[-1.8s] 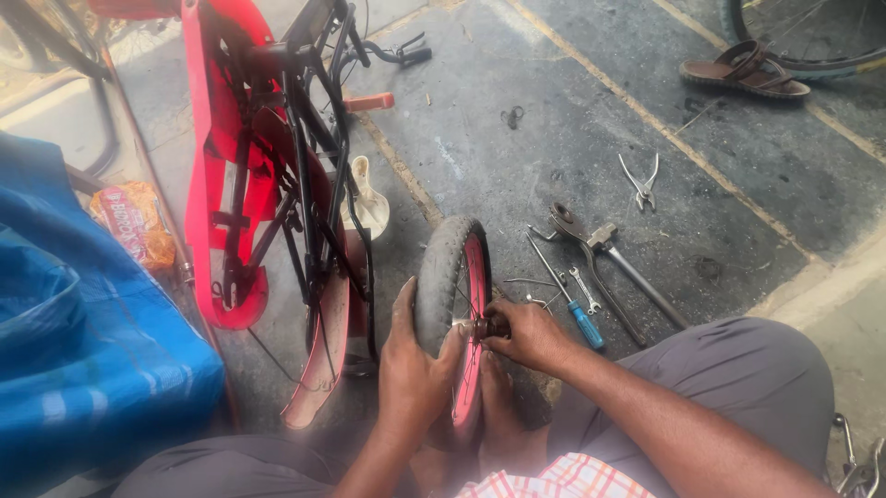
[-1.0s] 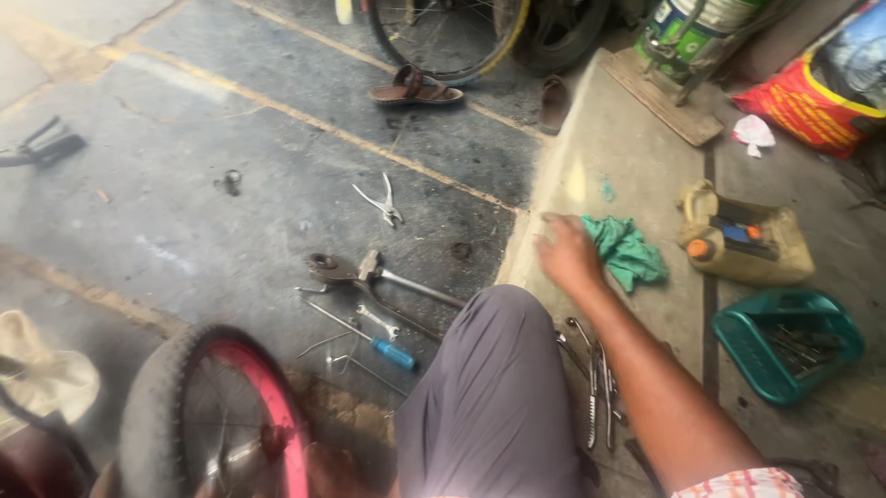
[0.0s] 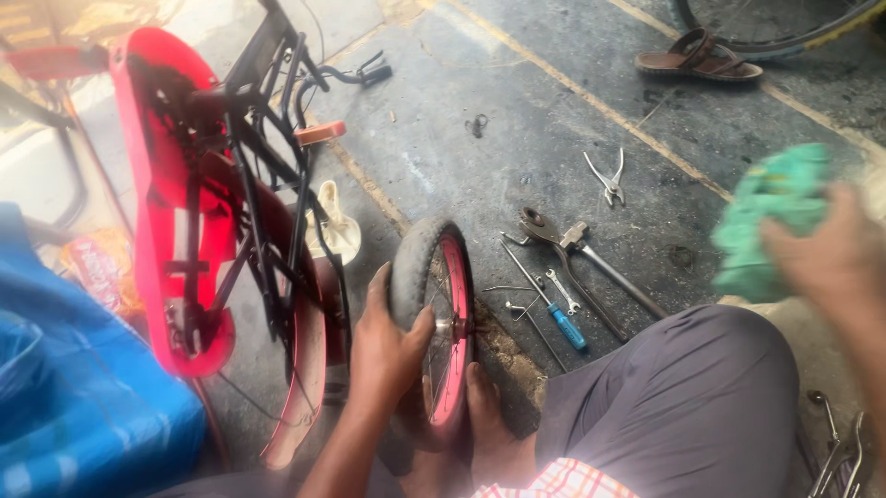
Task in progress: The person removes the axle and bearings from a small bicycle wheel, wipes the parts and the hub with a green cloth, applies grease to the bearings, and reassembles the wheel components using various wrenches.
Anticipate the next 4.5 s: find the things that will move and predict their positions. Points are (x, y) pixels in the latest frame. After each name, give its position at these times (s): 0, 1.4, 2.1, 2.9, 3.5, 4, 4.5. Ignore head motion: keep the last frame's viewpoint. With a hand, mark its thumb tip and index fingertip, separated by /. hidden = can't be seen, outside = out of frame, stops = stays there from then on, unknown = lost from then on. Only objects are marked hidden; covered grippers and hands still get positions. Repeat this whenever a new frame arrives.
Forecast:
small bicycle wheel with pink rim: (435, 329) (412, 326) (422, 327) (523, 239) (446, 302) (417, 312) (425, 310)
green cloth: (770, 221) (451, 300) (450, 353) (554, 291) (475, 338) (453, 291) (449, 304)
left hand: (426, 307)/(377, 260) (415, 307)/(367, 263) (407, 310)/(361, 267) (387, 332)/(373, 310) (457, 289)/(413, 242) (398, 285)/(360, 258) (403, 302)/(368, 271)
right hand: (739, 213)/(794, 155) (456, 356)/(447, 306) (456, 321)/(458, 307) (555, 233)/(532, 242) (480, 290)/(471, 305) (461, 302)/(469, 268) (455, 314)/(469, 314)

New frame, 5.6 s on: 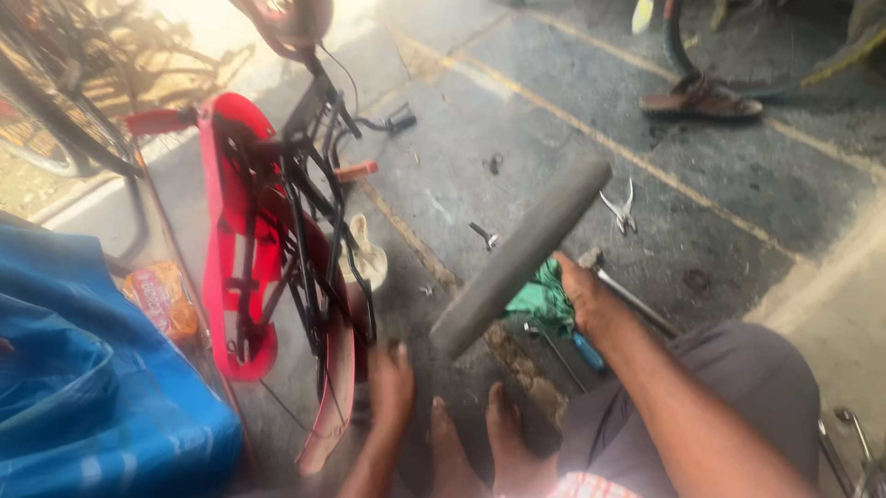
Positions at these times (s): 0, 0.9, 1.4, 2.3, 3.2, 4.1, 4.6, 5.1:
small bicycle wheel with pink rim: (521, 260) (466, 327) (447, 349) (450, 386) (448, 382) stops
green cloth: (543, 297) (525, 313) (495, 324) (483, 359) (519, 343) (482, 343) (487, 340) (497, 346)
left hand: (402, 330)/(395, 317) (464, 298)/(432, 261) (445, 326)/(401, 297) (412, 395)/(416, 394) (413, 389)/(415, 390) stops
right hand: (545, 247)/(524, 266) (533, 282)/(531, 293) (491, 357)/(483, 336) (493, 391)/(492, 374) (525, 326)/(519, 314) (493, 375)/(491, 359) (497, 376)/(497, 371) (493, 365)/(494, 363)

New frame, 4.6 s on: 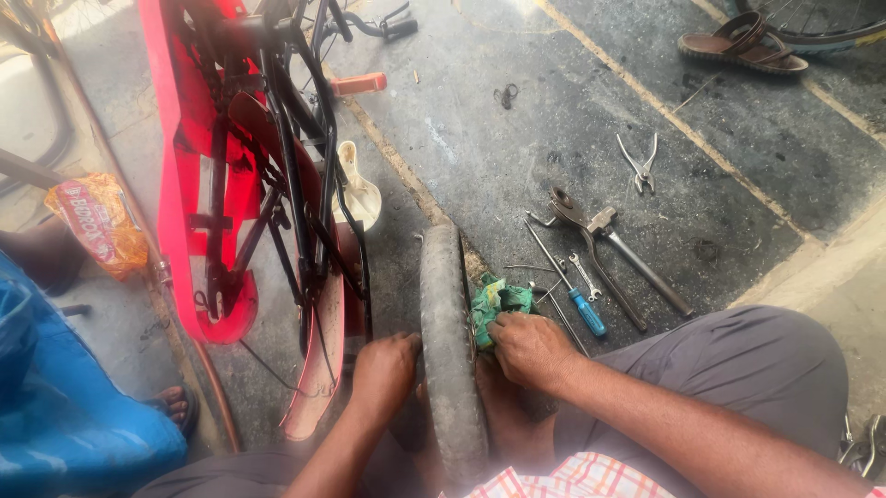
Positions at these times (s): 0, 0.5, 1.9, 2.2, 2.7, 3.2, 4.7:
green cloth: (496, 304) (509, 310) (502, 301) (504, 309) (507, 314) (510, 285) (510, 285)
right hand: (503, 342)/(502, 337) (496, 328)/(496, 326) (496, 335)/(498, 332) (485, 322)/(484, 326) (504, 296)/(501, 298) (495, 339)/(493, 321) (495, 324)/(492, 314)

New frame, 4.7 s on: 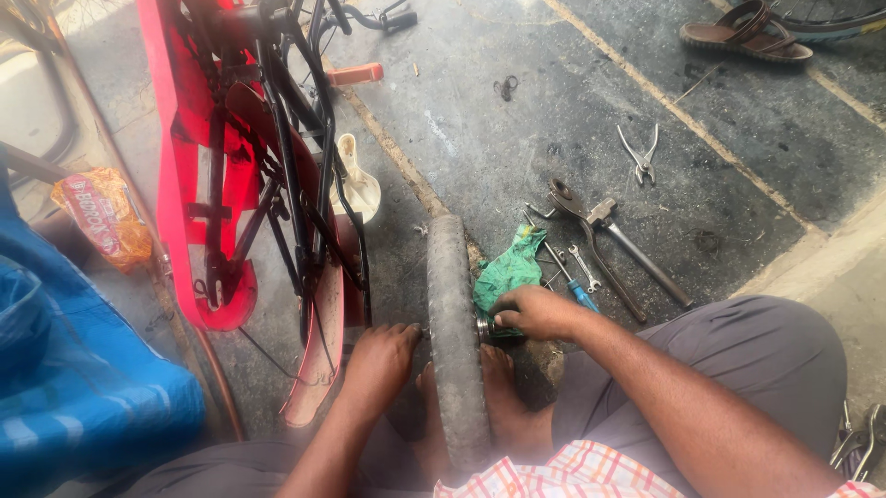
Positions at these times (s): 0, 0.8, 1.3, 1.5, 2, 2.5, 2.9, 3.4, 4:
green cloth: (509, 271) (509, 271) (509, 271) (509, 271) (509, 271) (509, 271) (506, 283) (519, 248) (495, 330)
left hand: (407, 346)/(413, 338) (401, 346)/(406, 346) (399, 345)/(407, 343) (401, 346)/(407, 344) (402, 347)/(409, 344) (415, 332)/(413, 342) (413, 332)/(412, 347) (414, 335)/(412, 352) (419, 350)/(418, 355)
right hand: (496, 319)/(492, 309) (488, 335)/(487, 324) (491, 330)/(492, 321) (503, 339)/(498, 330) (556, 280)/(578, 269) (498, 322)/(497, 310) (529, 303)/(555, 301) (538, 258)/(543, 251) (509, 352)/(503, 340)

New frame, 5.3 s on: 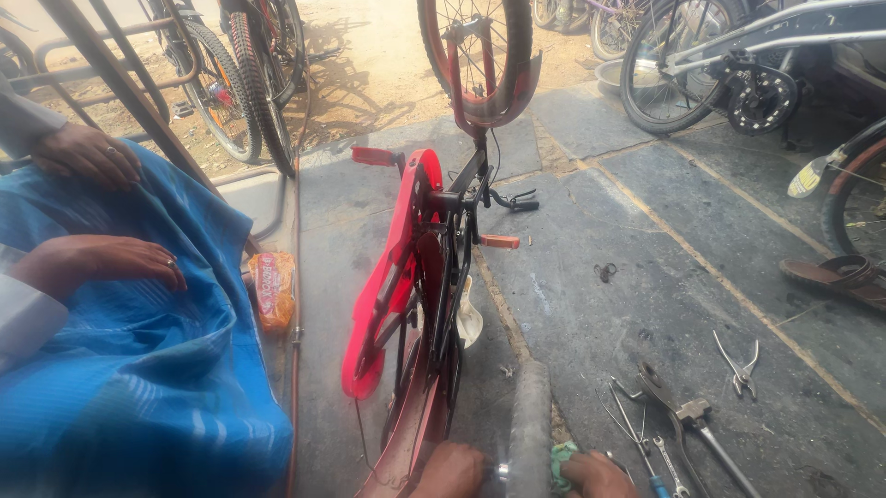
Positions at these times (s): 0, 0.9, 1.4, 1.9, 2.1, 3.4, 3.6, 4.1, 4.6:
small bicycle wheel with pink rim: (527, 450) (524, 455) (518, 458) stops
green cloth: (563, 463) (570, 483) (575, 434) outside outside (569, 459) (569, 483) outside outside
left hand: (476, 468)/(473, 472) (476, 454)/(478, 455) (475, 451)/(482, 451) (477, 454)/(485, 457) (475, 453)/(483, 455) (479, 453)/(482, 456) (479, 454)/(483, 456) (476, 457)/(479, 454) (470, 455)/(471, 460)
right hand: (569, 486)/(565, 479) (580, 453)/(572, 433) (567, 473)/(569, 456) (560, 457)/(563, 472) (556, 454)/(556, 470) (570, 473)/(574, 472) (566, 465)/(570, 467) (561, 461)/(561, 460) (564, 466)/(569, 465)

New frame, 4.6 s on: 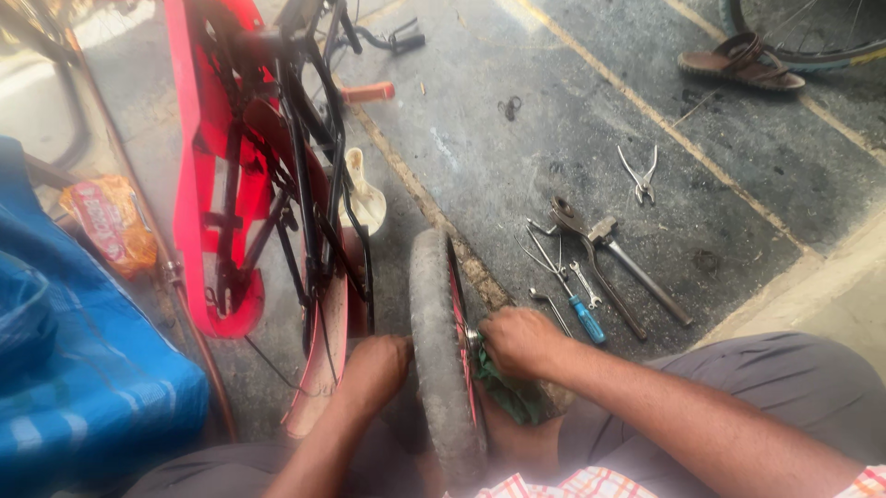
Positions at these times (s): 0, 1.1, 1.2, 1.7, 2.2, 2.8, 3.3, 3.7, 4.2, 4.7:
green cloth: (508, 383) (547, 130) (547, 130) (547, 130) (547, 130) (541, 133) (688, 152) (485, 324) (473, 329) (483, 295)
left hand: (398, 356)/(401, 359) (398, 361)/(400, 364) (396, 361)/(398, 363) (399, 357)/(399, 362) (394, 362)/(395, 362) (400, 365)/(403, 364) (407, 345)/(411, 342) (403, 355)/(410, 351) (400, 355)/(406, 355) (397, 357)/(399, 358)
right hand: (489, 342)/(494, 338) (570, 348)/(574, 350) (571, 349)/(579, 350) (556, 336)/(555, 330) (496, 271)/(500, 266) (578, 152)/(574, 148) (661, 157)/(683, 113) (521, 344)/(517, 297) (509, 329)/(494, 317) (484, 329)/(478, 315)

